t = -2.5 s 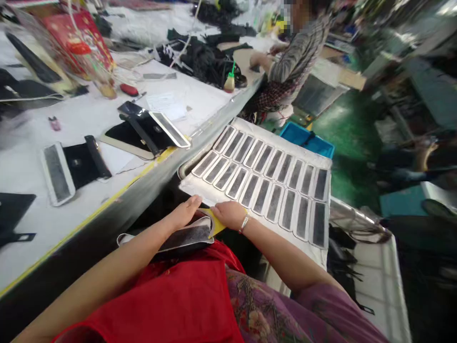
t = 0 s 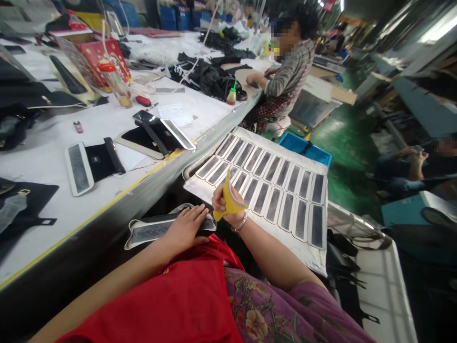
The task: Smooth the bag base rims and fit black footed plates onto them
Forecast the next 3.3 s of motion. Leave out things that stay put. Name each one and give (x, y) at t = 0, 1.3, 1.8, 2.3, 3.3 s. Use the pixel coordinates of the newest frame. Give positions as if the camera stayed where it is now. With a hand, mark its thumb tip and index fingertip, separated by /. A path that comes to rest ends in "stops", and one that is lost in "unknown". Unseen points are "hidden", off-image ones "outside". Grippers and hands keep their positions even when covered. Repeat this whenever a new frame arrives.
yellow plastic scraper: (230, 200) (222, 232) (219, 233) (216, 236) (219, 224)
left hand: (207, 240)/(209, 212) (203, 225)/(209, 204) (202, 227)/(211, 209) (208, 243)/(208, 206) (215, 217)/(209, 207)
right hand: (231, 182)/(218, 199) (213, 230)/(219, 231) (210, 229)/(217, 232) (209, 231)/(215, 238) (214, 226)/(221, 234)

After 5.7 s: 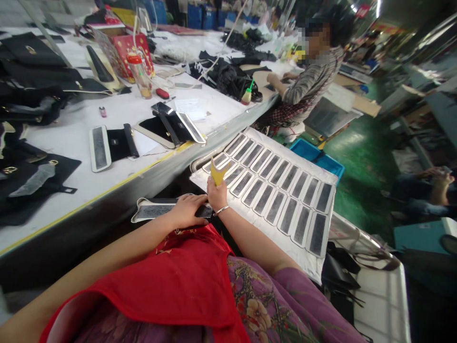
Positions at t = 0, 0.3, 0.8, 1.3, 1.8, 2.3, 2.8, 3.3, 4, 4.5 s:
black handbag with white-rimmed base: (169, 210) (169, 209) (171, 205) (165, 205) (169, 210) (177, 208) (178, 210) (178, 211) (174, 207) (174, 210)
yellow plastic scraper: (218, 176) (235, 197) (230, 193) (215, 190) (178, 192) (157, 192) (154, 186) (156, 185) (163, 196) (175, 201)
left hand: (207, 222)/(210, 199) (207, 219)/(211, 198) (208, 218)/(211, 199) (208, 218)/(210, 200) (120, 194)/(139, 192) (123, 199)/(149, 199) (128, 203)/(148, 206) (133, 204)/(148, 209) (135, 196)/(148, 196) (143, 198)/(151, 195)
right hand: (212, 176)/(211, 172) (226, 194)/(228, 189) (221, 191)/(224, 187) (209, 191)/(209, 185) (175, 195)/(175, 188) (131, 186)/(149, 188) (127, 198)/(142, 195) (129, 200)/(144, 197) (136, 196)/(151, 198) (151, 195)/(165, 198)

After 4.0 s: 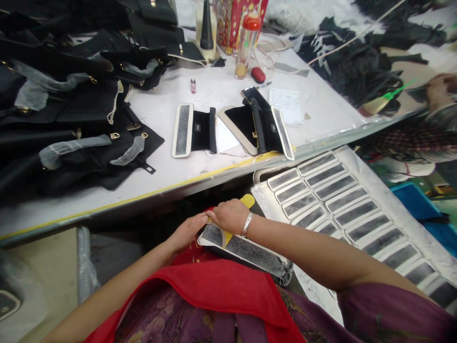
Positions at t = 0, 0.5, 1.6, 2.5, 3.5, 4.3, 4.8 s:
black handbag with white-rimmed base: (246, 252) (245, 255) (245, 246) (247, 241) (243, 236) (251, 247) (246, 247)
yellow plastic scraper: (233, 223) (246, 239) (190, 273) (199, 246) (193, 244) (227, 208) (249, 184)
left hand: (209, 217)/(217, 216) (217, 225)/(221, 216) (194, 204)/(214, 204) (204, 204)/(218, 206) (217, 207)/(218, 203) (227, 204)/(230, 198) (210, 219)/(215, 208)
right hand: (207, 213)/(217, 215) (223, 220)/(232, 223) (196, 257)/(200, 261) (202, 245)/(197, 255) (198, 236)/(192, 252) unknown

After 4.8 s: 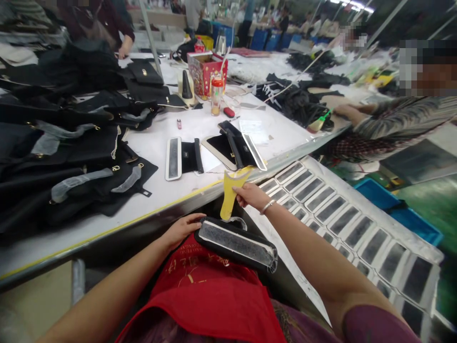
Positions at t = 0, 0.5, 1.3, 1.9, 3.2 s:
yellow plastic scraper: (230, 191) (209, 179) (207, 175) stops
left hand: (204, 226)/(207, 217) (204, 222)/(208, 217) (200, 241)/(213, 217) (207, 246)/(215, 218) (202, 250)/(213, 225)
right hand: (232, 188)/(237, 198) (207, 172)/(214, 177) (264, 278)/(260, 237) (264, 275)/(260, 238) (258, 273)/(257, 238)

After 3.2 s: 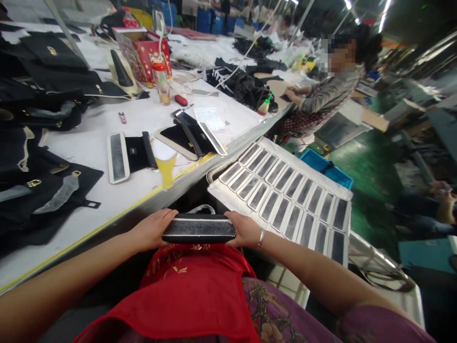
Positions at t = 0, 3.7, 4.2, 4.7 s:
black handbag with white-rimmed base: (200, 229) hidden hidden (195, 220)
left hand: (171, 243)/(180, 216) outside outside outside

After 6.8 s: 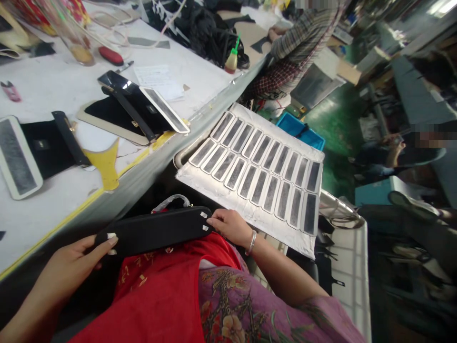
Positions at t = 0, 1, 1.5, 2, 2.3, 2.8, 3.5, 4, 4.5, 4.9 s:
black footed base plate: (156, 232) (163, 228) (155, 226) (158, 227) (158, 226) (151, 230) (157, 228) (162, 226) (153, 227) (144, 231)
left hand: (120, 237)/(115, 245) (105, 238)/(103, 249) (90, 235)/(92, 246) (99, 237)/(102, 246) (100, 235)/(95, 248) (202, 241)/(200, 206) (205, 235)/(206, 207) (161, 225)/(155, 202) (96, 238)/(97, 246) (96, 237)/(95, 248)
right hand: (208, 220)/(212, 226) (204, 216)/(211, 225) (199, 217)/(208, 225) (198, 218)/(208, 227) (199, 216)/(208, 225) (206, 218)/(212, 225) (209, 220)/(215, 226) (206, 213)/(216, 217) (113, 259)/(107, 220) (108, 251)/(110, 226)

